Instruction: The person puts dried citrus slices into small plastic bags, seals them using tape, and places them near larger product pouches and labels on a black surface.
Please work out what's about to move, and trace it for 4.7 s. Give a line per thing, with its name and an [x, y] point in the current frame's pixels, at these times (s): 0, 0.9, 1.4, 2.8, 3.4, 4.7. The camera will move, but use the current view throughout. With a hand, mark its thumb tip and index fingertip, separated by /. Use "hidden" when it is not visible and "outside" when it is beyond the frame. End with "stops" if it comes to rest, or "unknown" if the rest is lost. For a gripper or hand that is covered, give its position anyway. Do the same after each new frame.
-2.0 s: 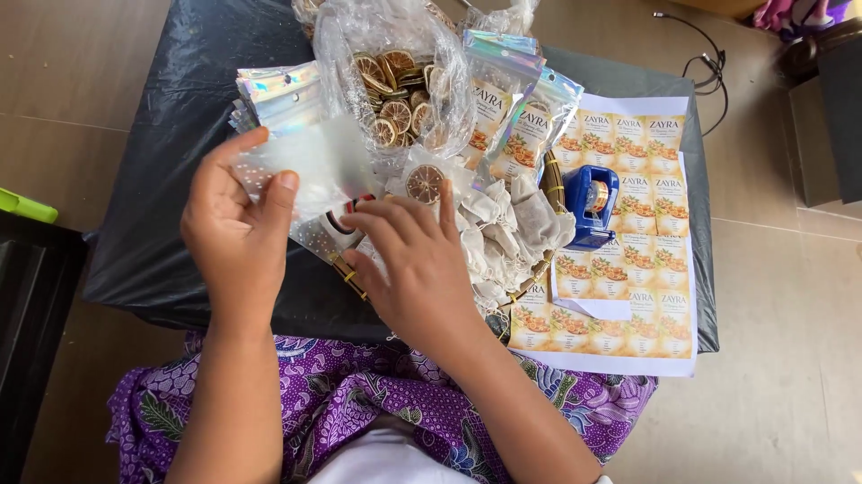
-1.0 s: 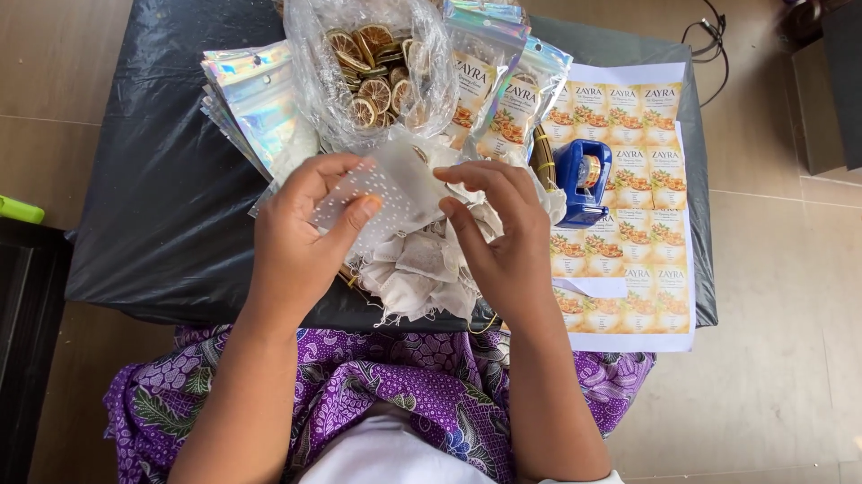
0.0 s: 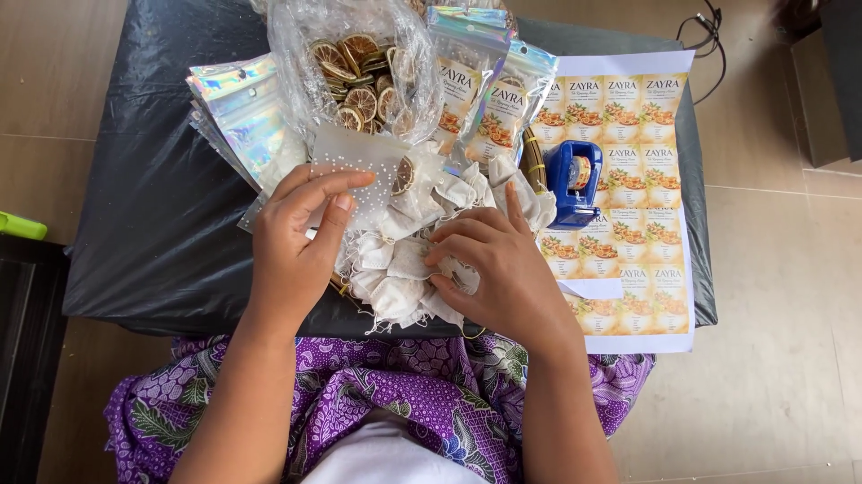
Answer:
small frosted plastic bag with white dots: [358, 172] [388, 179] [396, 166] [397, 174] [402, 185] [408, 182]
white tea bag: [458, 273] [415, 190] [428, 180] [423, 180] [431, 188] [437, 197]
left hand: [349, 201]/[368, 183] [411, 211]/[400, 197] [411, 189]/[406, 183] [418, 204]/[407, 195] [424, 205]/[413, 204] [428, 203]/[416, 203]
right hand: [437, 283]/[433, 268] [417, 204]/[458, 154] [409, 201]/[427, 183] [426, 205]/[436, 196] [432, 207]/[440, 198] [432, 211]/[438, 205]

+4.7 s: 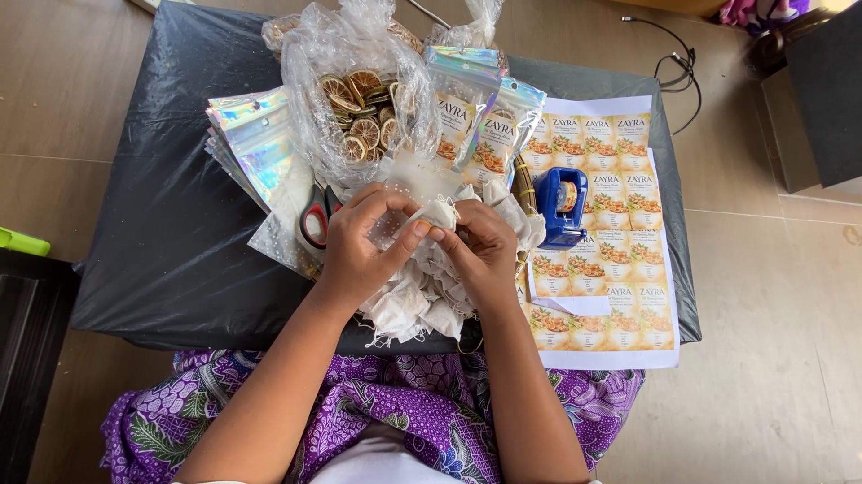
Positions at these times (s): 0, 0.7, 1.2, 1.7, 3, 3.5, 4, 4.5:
white tea bag: [434, 215] [430, 208] [448, 210] [443, 201] [421, 217] [419, 219] [419, 221] [474, 201]
left hand: [426, 221]/[414, 221] [426, 221]/[410, 216] [434, 239]/[420, 227] [424, 216]/[411, 222] [424, 222]/[410, 223] [423, 223]/[405, 228] [424, 223]/[406, 231] [414, 213]/[385, 164]
right hand: [429, 229]/[435, 223] [440, 224]/[445, 222] [470, 207]/[465, 203] [420, 233]/[438, 214] [424, 230]/[431, 237] [425, 229]/[435, 235] [426, 229]/[433, 235] [496, 204]/[496, 199]

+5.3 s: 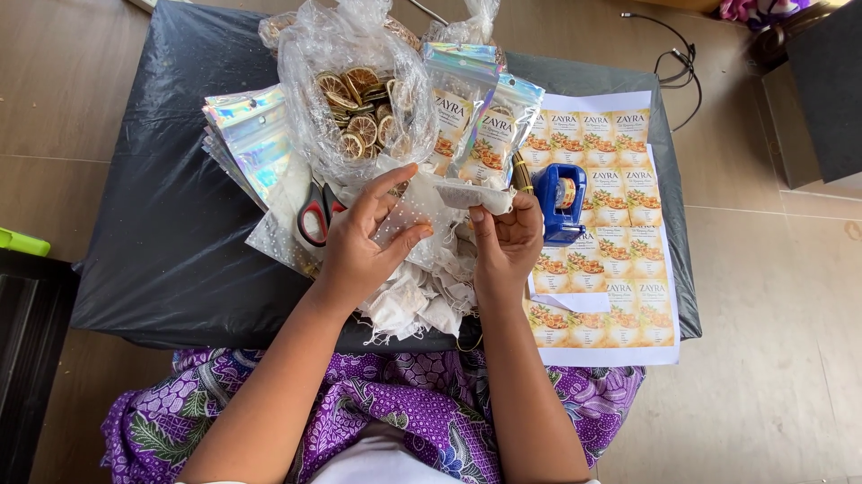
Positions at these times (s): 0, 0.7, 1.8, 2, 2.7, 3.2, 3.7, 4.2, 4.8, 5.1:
white tea bag: [474, 198] [444, 203] [406, 223] [401, 224] [396, 230] [391, 231] [388, 231] stops
left hand: [428, 229]/[410, 167] [425, 222]/[404, 158] [426, 225]/[410, 172] [428, 227]/[413, 175] [427, 230]/[413, 179] [421, 226]/[412, 181] [416, 221]/[407, 184] [417, 223]/[407, 187] stops
right hand: [476, 211]/[497, 206] [455, 212]/[464, 205] [432, 226]/[434, 217] [433, 222]/[430, 224] [432, 228]/[421, 221] [428, 230]/[424, 227] [418, 232]/[427, 230] [417, 233]/[427, 225] stops

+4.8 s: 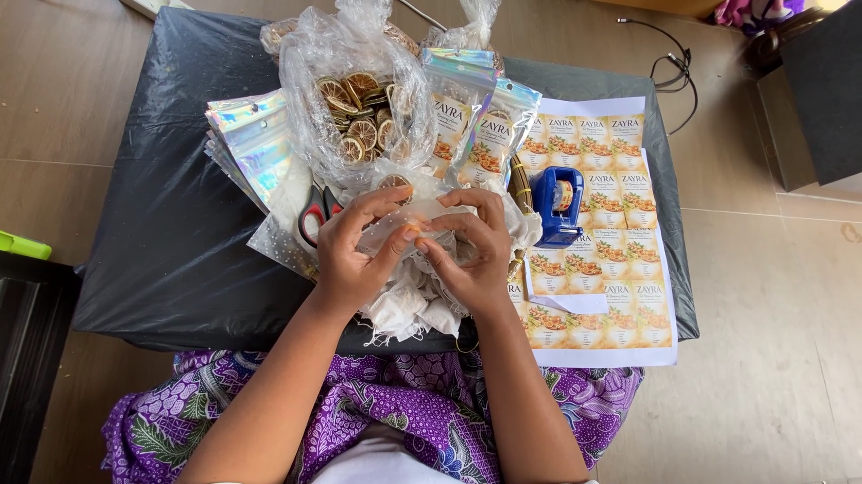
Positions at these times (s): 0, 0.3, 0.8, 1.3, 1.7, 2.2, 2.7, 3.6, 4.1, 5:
small frosted plastic bag with white dots: [418, 222] [418, 222] [417, 221] [405, 233] [420, 236] [425, 210] [392, 200] [294, 157] [295, 158] [304, 156]
white tea bag: [384, 234] [384, 234] [385, 234] [392, 239] [410, 231] [416, 210] [392, 215] [297, 174] [297, 175] [304, 171]
dried citrus slice: hidden hidden hidden hidden hidden hidden hidden hidden [378, 95] [383, 70]
left hand: [414, 225]/[405, 192] [416, 225]/[407, 194] [417, 227]/[409, 189] [365, 258]/[398, 194] [375, 222]/[394, 172] [412, 224]/[396, 182] [379, 209]/[372, 188] [308, 198]/[279, 161] [307, 202]/[275, 165] [312, 200]/[290, 161]
right hand: [413, 240]/[425, 225] [412, 238]/[422, 228] [415, 239]/[422, 226] [423, 236]/[431, 229] [441, 225]/[448, 238] [491, 211]/[452, 203] [415, 196]/[426, 155] [376, 90]/[376, 84] [390, 92]/[391, 80] [395, 73]/[398, 64]

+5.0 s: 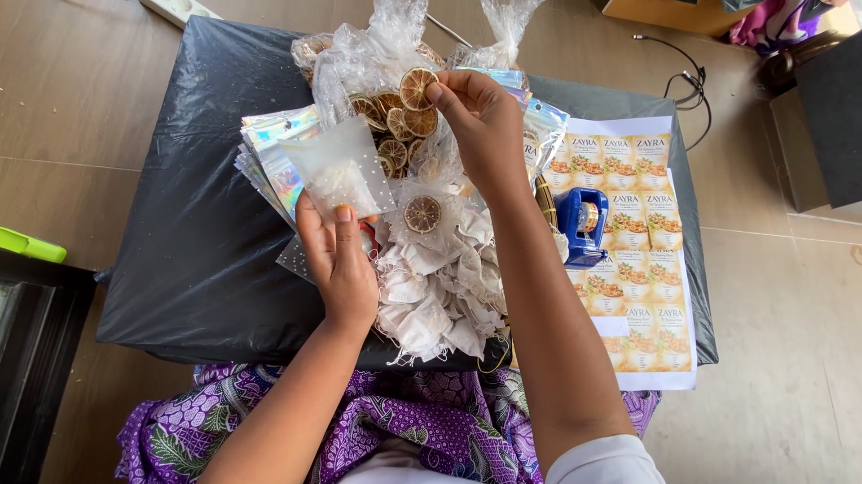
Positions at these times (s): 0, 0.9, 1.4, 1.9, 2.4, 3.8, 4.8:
small frosted plastic bag with white dots: [339, 172] [349, 170] [421, 189] [432, 208] [440, 212] [438, 222] [443, 229]
white tea bag: [339, 187] [349, 186] [406, 200] [421, 221] [432, 233] [432, 244] [436, 250]
dried citrus slice: [419, 89] [422, 95] [465, 152] [460, 203] [444, 213] [437, 229] [435, 243]
left hand: [346, 215]/[325, 176] [353, 207]/[336, 169] [400, 212]/[383, 182] [417, 216]/[407, 189] [420, 216]/[416, 184] [442, 240]/[424, 188] [418, 232]/[409, 224]
right hand: [432, 92]/[433, 82] [435, 99]/[433, 98] [474, 151]/[469, 148] [448, 215]/[470, 189] [458, 210]/[460, 206] [446, 219]/[461, 192] [445, 231]/[481, 187]

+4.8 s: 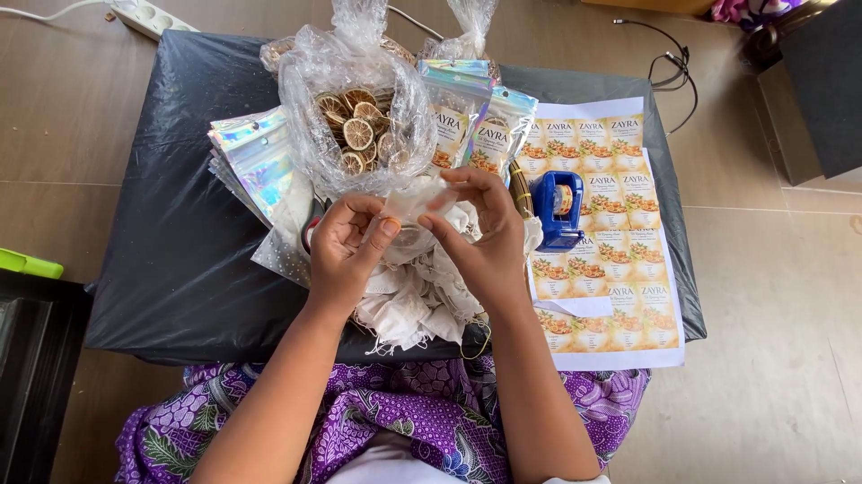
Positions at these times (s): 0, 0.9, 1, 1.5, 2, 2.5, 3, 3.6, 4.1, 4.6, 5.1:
small frosted plastic bag with white dots: [415, 219] [411, 218] [410, 218] [414, 218] [414, 226] [407, 221] [417, 218] [418, 221] [421, 217] [441, 223] hidden
white tea bag: [409, 241] [408, 241] [407, 241] [411, 241] [412, 241] hidden hidden [418, 228] [421, 223] [443, 227] hidden
left hand: [392, 225]/[384, 217] [394, 217]/[383, 212] [395, 217]/[383, 212] [391, 209]/[354, 180] [394, 206]/[389, 204] [383, 189]/[381, 190] [396, 209]/[394, 171] [412, 215]/[410, 180] [417, 218]/[420, 213] [436, 225]/[429, 216] [533, 277]/[546, 267]
right hand: [415, 221]/[446, 174] [436, 215]/[462, 191] [432, 217]/[463, 189] [437, 217]/[453, 198] [443, 215]/[452, 201] [423, 234]/[431, 230] [433, 226]/[434, 203] [423, 221]/[438, 206] [420, 219]/[438, 203] [496, 212]/[499, 201] [571, 219]/[572, 224]

